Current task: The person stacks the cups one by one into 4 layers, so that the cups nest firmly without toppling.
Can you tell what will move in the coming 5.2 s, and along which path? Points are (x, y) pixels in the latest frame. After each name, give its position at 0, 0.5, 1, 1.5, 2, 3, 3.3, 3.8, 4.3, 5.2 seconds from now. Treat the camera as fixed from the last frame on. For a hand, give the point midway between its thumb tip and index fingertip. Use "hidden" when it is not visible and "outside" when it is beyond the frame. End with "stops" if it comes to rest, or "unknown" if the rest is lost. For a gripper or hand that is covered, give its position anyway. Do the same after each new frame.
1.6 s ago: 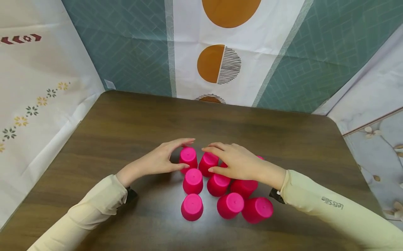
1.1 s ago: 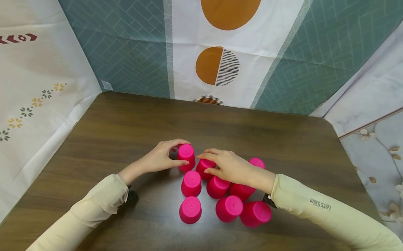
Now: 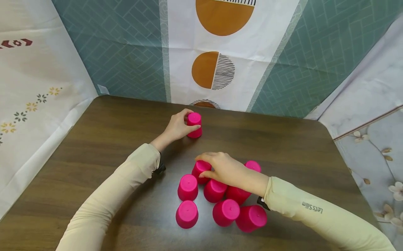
pink plastic cup: (201, 171) (201, 171) (198, 164) (213, 138) (217, 128) (205, 127) (205, 127) (205, 128) (216, 127) (216, 127)
left hand: (194, 120) (193, 120) (193, 120) (194, 121) (193, 121) (193, 122) (192, 122) (191, 123) (209, 124) (232, 171)
right hand: (197, 169) (196, 169) (198, 162) (214, 136) (220, 122) (205, 124) (205, 124) (206, 122) (222, 123) (250, 169)

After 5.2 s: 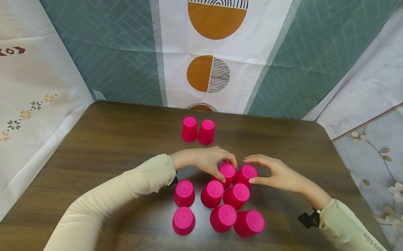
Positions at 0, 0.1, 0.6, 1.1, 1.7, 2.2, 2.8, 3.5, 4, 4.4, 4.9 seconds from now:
pink plastic cup: (225, 174) (225, 172) (228, 149) (227, 136) (223, 135) stops
pink plastic cup: (246, 175) (246, 175) (245, 175) (245, 175) (245, 175) (245, 175) (250, 157) (242, 135) (238, 136) stops
left hand: (228, 175) (228, 172) (233, 147) (231, 132) (228, 130) (228, 128) (199, 175) (186, 191) stops
right hand: (246, 172) (246, 174) (246, 177) (245, 176) (244, 177) (244, 177) (252, 153) (242, 130) (238, 132) stops

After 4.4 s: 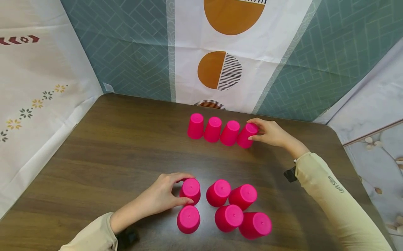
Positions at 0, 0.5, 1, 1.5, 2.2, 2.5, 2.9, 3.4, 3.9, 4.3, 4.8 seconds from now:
pink plastic cup: (190, 190) (190, 190) (186, 172) (182, 136) (197, 109) (203, 108) (207, 110) stops
pink plastic cup: (219, 193) (219, 193) (219, 193) (219, 193) (219, 193) (219, 193) (219, 193) (219, 193) (218, 196) (217, 195) (227, 164)
left hand: (192, 191) (192, 191) (186, 167) (179, 129) (197, 102) (204, 100) (208, 102) (209, 102) (204, 105) (190, 142) (192, 222)
right hand: (247, 131) (249, 131) (253, 145) (234, 178) (215, 193) (216, 194) (216, 194) (217, 194) (218, 193) (220, 193) (230, 162)

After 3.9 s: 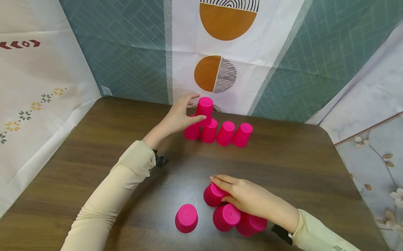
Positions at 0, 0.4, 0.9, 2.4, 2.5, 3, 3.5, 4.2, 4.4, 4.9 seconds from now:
pink plastic cup: (215, 194) (214, 193) (223, 162) (222, 115) (222, 114) (220, 115) (222, 111) stops
pink plastic cup: (186, 218) (186, 218) (186, 218) (185, 221) (185, 221) (185, 221) (184, 221) (185, 221) (185, 216) (209, 165)
left hand: (201, 107) (187, 142) (190, 218) (189, 223) (189, 223) (188, 224) (188, 224) (188, 224) (188, 215) (210, 161)
right hand: (215, 191) (216, 191) (226, 161) (224, 108) (224, 108) (222, 108) (225, 107) (240, 137) (240, 153) (240, 188)

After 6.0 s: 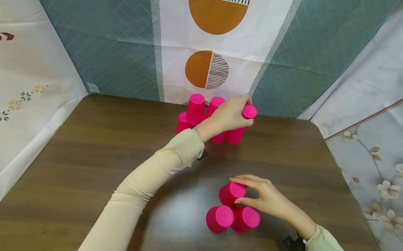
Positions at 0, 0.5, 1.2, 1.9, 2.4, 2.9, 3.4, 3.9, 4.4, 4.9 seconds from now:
pink plastic cup: (246, 116) (249, 112) (247, 112) (243, 110) (231, 115) stops
pink plastic cup: (232, 194) (234, 193) (234, 193) (233, 193) (232, 192) (239, 169) (236, 123) (220, 91) (205, 84) (205, 86)
left hand: (251, 114) (249, 111) (243, 110) (241, 109) (237, 113) (215, 164) (226, 214) (226, 220) stops
right hand: (232, 192) (234, 193) (233, 193) (233, 192) (233, 191) (242, 166) (238, 120) (221, 82) (206, 75) (206, 75)

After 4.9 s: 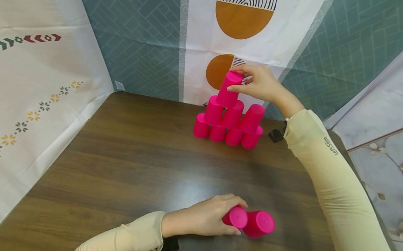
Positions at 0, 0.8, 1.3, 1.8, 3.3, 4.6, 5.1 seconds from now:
pink plastic cup: (235, 218) (235, 218) (236, 219) (238, 185) (261, 101) (256, 95) (253, 94)
left hand: (242, 223) (241, 224) (243, 222) (244, 184) (268, 99) (263, 84) (260, 82)
right hand: (228, 78) (230, 81) (246, 76) (264, 109) (257, 224) stops

